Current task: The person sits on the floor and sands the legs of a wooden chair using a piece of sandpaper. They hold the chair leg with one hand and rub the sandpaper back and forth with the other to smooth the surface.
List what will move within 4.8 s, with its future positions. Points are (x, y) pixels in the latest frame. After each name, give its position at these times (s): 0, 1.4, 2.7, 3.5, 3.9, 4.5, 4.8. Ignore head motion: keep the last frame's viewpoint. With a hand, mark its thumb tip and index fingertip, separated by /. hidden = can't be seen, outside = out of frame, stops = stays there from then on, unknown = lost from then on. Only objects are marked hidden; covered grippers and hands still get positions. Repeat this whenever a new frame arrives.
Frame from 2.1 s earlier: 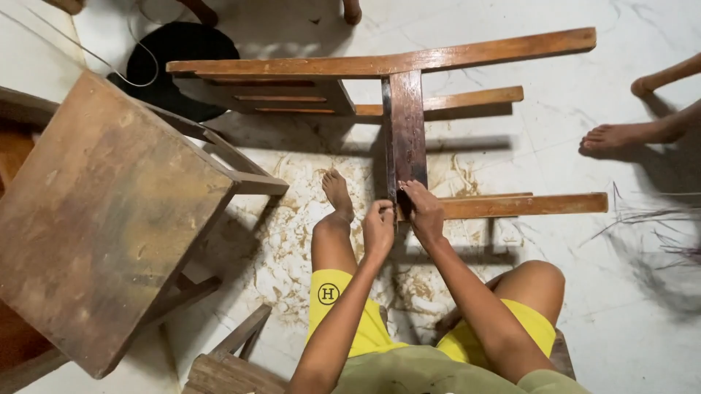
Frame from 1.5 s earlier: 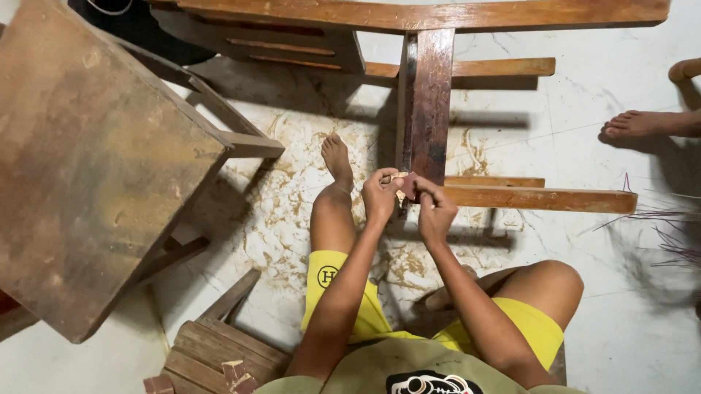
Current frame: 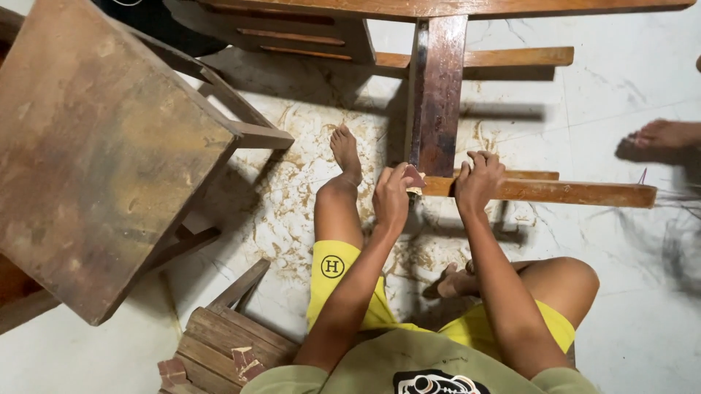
reddish-brown sandpaper piece: (413, 180) (422, 148) (427, 123) (434, 66) (428, 34) (438, 15) (436, 4)
left hand: (412, 179)/(408, 167) (416, 141)/(415, 145) (418, 122)/(425, 125) (421, 61)/(430, 66) (417, 26)/(416, 29) outside/(427, 3) outside/(432, 4)

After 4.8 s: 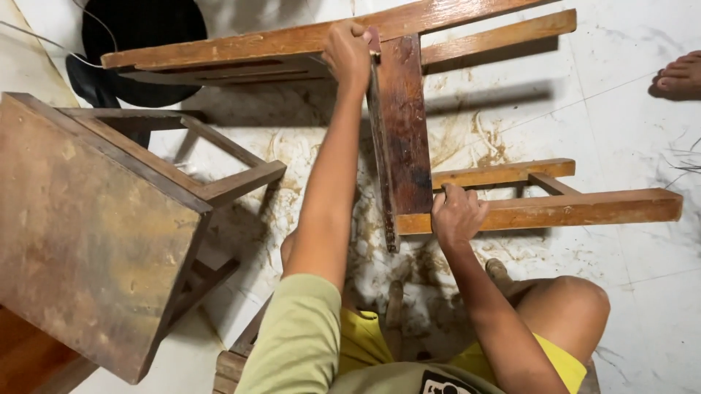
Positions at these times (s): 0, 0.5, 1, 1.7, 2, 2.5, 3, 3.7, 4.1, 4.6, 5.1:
reddish-brown sandpaper piece: (372, 42) (361, 60) (371, 87) (394, 136) (388, 125) (392, 121) (398, 183) (389, 188) (401, 222) (393, 205) (399, 233)
left hand: (367, 35)/(368, 44) (351, 49)/(354, 59) (369, 82)/(359, 78) (385, 125)/(390, 133) (376, 122)/(379, 131) (382, 118)/(385, 121) (382, 177)/(383, 185) (379, 180)/(380, 191) (388, 221)/(391, 233) (393, 199)/(389, 202) (383, 229)/(386, 232)

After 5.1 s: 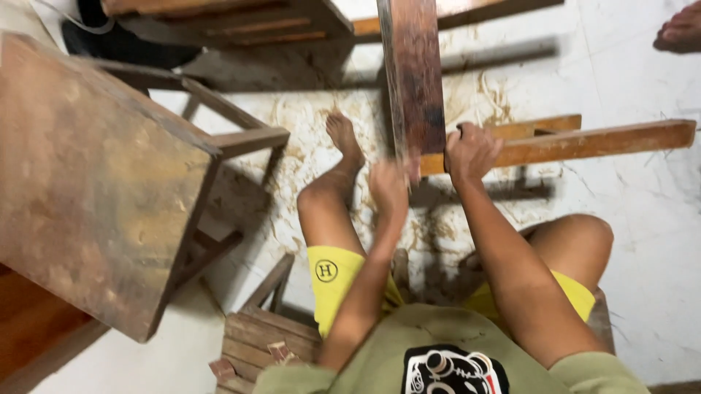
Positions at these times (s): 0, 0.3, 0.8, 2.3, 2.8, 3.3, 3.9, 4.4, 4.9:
reddish-brown sandpaper piece: (412, 169) (410, 160) (415, 197) (406, 189) (409, 195) (411, 200) (420, 253) (407, 243) (394, 186)
left hand: (396, 166)/(399, 168) (401, 153)/(407, 157) (412, 199)/(417, 204) (401, 188)/(407, 179) (408, 194)/(416, 181) (403, 208)/(414, 195) (416, 273)/(427, 252) (406, 274)/(406, 251) (397, 239)/(395, 229)
right hand: (457, 134)/(459, 132) (460, 133)/(461, 131) (457, 132)/(458, 130) (460, 134)/(457, 132) (464, 129)/(463, 133) (441, 191)/(439, 181) (420, 229)/(415, 229) (409, 227)/(410, 221) (392, 176)/(392, 168)

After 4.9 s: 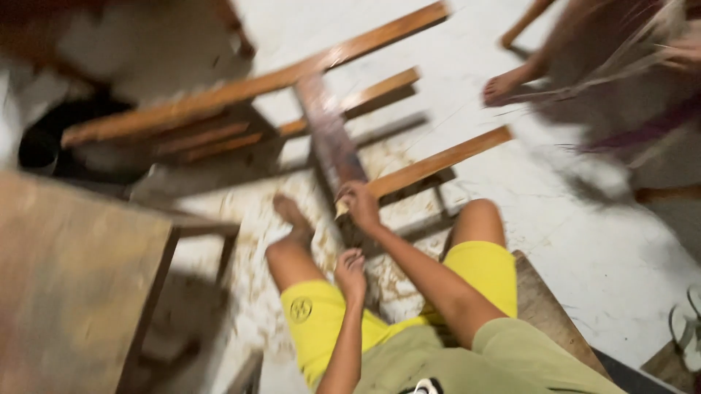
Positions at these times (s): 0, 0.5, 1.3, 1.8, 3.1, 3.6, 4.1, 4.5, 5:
reddish-brown sandpaper piece: (343, 205) (329, 174) (317, 138) (312, 129) (309, 106) (332, 163) (327, 154) (325, 153) (336, 180)
left hand: (359, 260)/(355, 251) (347, 234)/(344, 227) (349, 205)/(344, 193) (353, 202)/(337, 191) (356, 205)/(339, 192) (356, 203)/(342, 197) (352, 208)/(355, 207) (349, 212)/(354, 207) (342, 216)/(336, 205)
right hand: (340, 197)/(338, 191) (332, 160)/(341, 165) (328, 137)/(333, 135) (322, 117)/(319, 120) (324, 94)/(324, 97) (337, 151)/(335, 144) (327, 142)/(328, 137) (324, 138)/(324, 142) (339, 166)/(340, 170)

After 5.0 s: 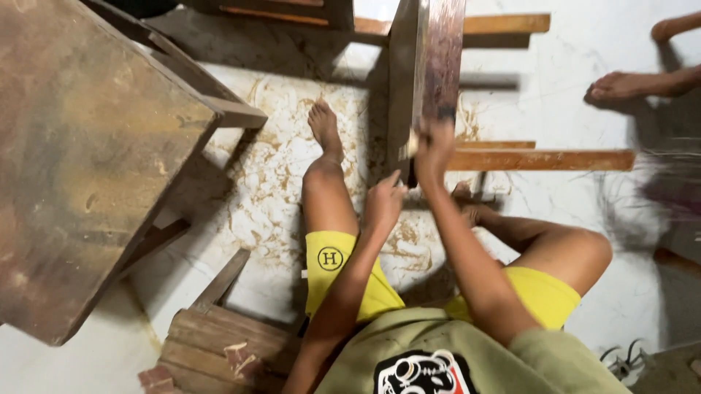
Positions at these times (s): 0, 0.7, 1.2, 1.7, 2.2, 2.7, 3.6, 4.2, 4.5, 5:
reddish-brown sandpaper piece: (412, 142) (410, 184) (406, 180) (424, 160) (421, 164) (423, 127) (423, 156) (421, 105) (423, 92) (425, 137)
left hand: (403, 187)/(397, 170) (328, 170)/(326, 156) (320, 171)/(321, 161) (335, 164)/(336, 157) (315, 172)/(313, 165) (324, 171)/(328, 166) (323, 172)/(328, 165) (327, 170)/(330, 165) (327, 172)/(330, 165) (319, 171)/(320, 161)
right hand: (423, 127)/(421, 132) (412, 176)/(418, 172) (408, 167)/(428, 165) (405, 173)/(411, 166) (412, 174)/(408, 175) (415, 129)/(418, 132) (412, 166)/(411, 165) (416, 117)/(423, 99) (422, 102)/(412, 99) (414, 147)/(412, 147)

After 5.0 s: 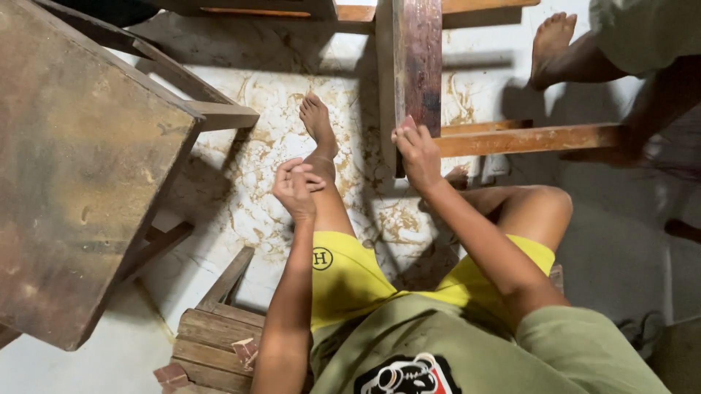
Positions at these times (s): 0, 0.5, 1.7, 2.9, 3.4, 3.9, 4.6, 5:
reddish-brown sandpaper piece: (405, 126) (400, 44) hidden (401, 111) (397, 150) (404, 142) (402, 131) (403, 121)
left hand: (299, 171)/(300, 161) (304, 160)/(308, 153) (298, 152)/(302, 147) (313, 163)/(313, 158) (312, 174)/(314, 169) (302, 178)/(308, 175) (300, 177)/(303, 175) (300, 178)/(300, 172)
right hand: (396, 137)/(394, 137) (409, 51)/(390, 40) outside (396, 120)/(385, 119) (394, 161)/(391, 154) (403, 152)/(398, 143) (398, 142)/(396, 136) (387, 127)/(388, 126)

